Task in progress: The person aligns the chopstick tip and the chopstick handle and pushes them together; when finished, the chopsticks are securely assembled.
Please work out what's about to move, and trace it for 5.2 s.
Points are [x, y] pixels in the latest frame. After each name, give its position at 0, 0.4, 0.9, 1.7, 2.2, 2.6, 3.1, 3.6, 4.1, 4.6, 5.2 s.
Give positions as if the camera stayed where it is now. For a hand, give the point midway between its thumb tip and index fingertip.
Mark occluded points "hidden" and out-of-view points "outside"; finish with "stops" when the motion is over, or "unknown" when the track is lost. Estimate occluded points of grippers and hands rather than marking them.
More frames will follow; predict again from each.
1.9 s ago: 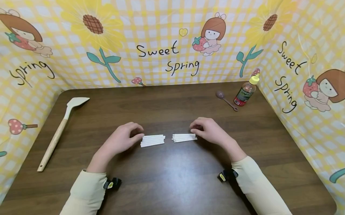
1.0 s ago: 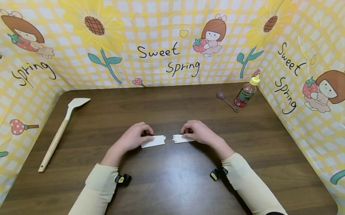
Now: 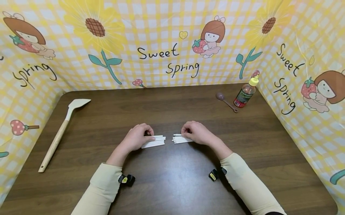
white chopstick handle: [156, 136] [156, 135] [153, 130] [157, 128] [160, 128] [162, 128] stops
white chopstick tip: [180, 134] [180, 131] [180, 128] [178, 127] [174, 127] [173, 128] stops
left hand: [148, 137] [148, 135] [146, 131] [151, 129] [154, 129] [156, 129] stops
right hand: [177, 134] [177, 131] [177, 127] [173, 127] [169, 128] stops

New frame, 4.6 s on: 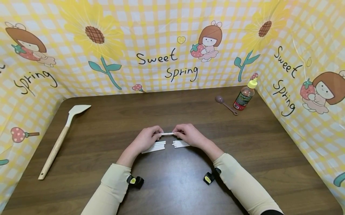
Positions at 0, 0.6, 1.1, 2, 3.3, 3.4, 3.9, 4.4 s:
white chopstick handle: [163, 134] [163, 134] [164, 134] [163, 135] [155, 129] [153, 128] [143, 126] [136, 126]
white chopstick tip: [171, 134] [171, 134] [171, 134] [171, 134] [171, 127] [171, 126] [160, 123] [152, 121]
left hand: [157, 134] [157, 135] [157, 134] [157, 134] [149, 130] [147, 129] [137, 127] [130, 126]
right hand: [168, 134] [168, 134] [168, 134] [167, 134] [172, 124] [173, 122] [174, 125] [174, 126]

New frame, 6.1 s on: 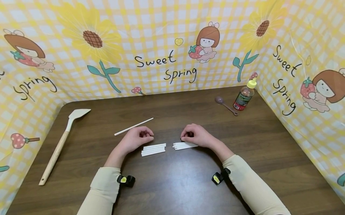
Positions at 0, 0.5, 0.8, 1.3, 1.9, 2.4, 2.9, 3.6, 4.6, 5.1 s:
white chopstick handle: [155, 145] [155, 145] [158, 143] [158, 142] [156, 139] [156, 133] [156, 133] [159, 134] [163, 135] [163, 135]
white chopstick tip: [182, 143] [182, 143] [180, 141] [180, 139] [180, 138] [180, 131] [177, 131] [174, 132] [172, 134] [172, 134]
left hand: [148, 137] [151, 142] [150, 141] [150, 142] [149, 139] [150, 134] [151, 134] [153, 135] [155, 136] [156, 136]
right hand: [176, 138] [176, 140] [176, 139] [176, 139] [176, 137] [176, 132] [172, 132] [170, 132] stops

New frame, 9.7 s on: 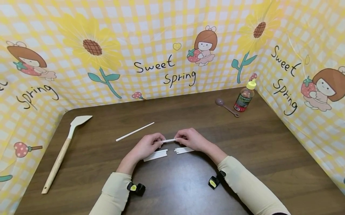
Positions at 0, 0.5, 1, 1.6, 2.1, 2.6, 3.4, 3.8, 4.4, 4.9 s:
white chopstick handle: [165, 141] [162, 139] [158, 137] [145, 133] [140, 133] [135, 132] [129, 135] stops
white chopstick tip: [173, 140] [173, 138] [174, 135] [162, 129] [156, 127] [150, 126] stops
left hand: [159, 142] [157, 140] [152, 137] [140, 134] [133, 133] [129, 133] [147, 142] [151, 148] stops
right hand: [170, 140] [169, 138] [172, 132] [173, 130] [173, 131] [172, 132] [176, 142] stops

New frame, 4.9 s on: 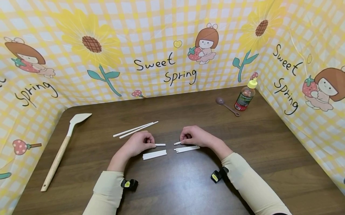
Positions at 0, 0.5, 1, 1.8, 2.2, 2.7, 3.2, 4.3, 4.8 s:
white chopstick handle: [158, 145] [156, 137] [157, 136] [159, 136] [161, 137] [163, 138] [164, 139] stops
white chopstick tip: [180, 143] [179, 135] [178, 134] [176, 136] [176, 136] [175, 137] stops
left hand: [149, 144] [148, 138] [151, 137] [154, 137] [155, 138] [157, 138] [158, 139] stops
right hand: [176, 142] [174, 135] [173, 134] [172, 136] [171, 136] stops

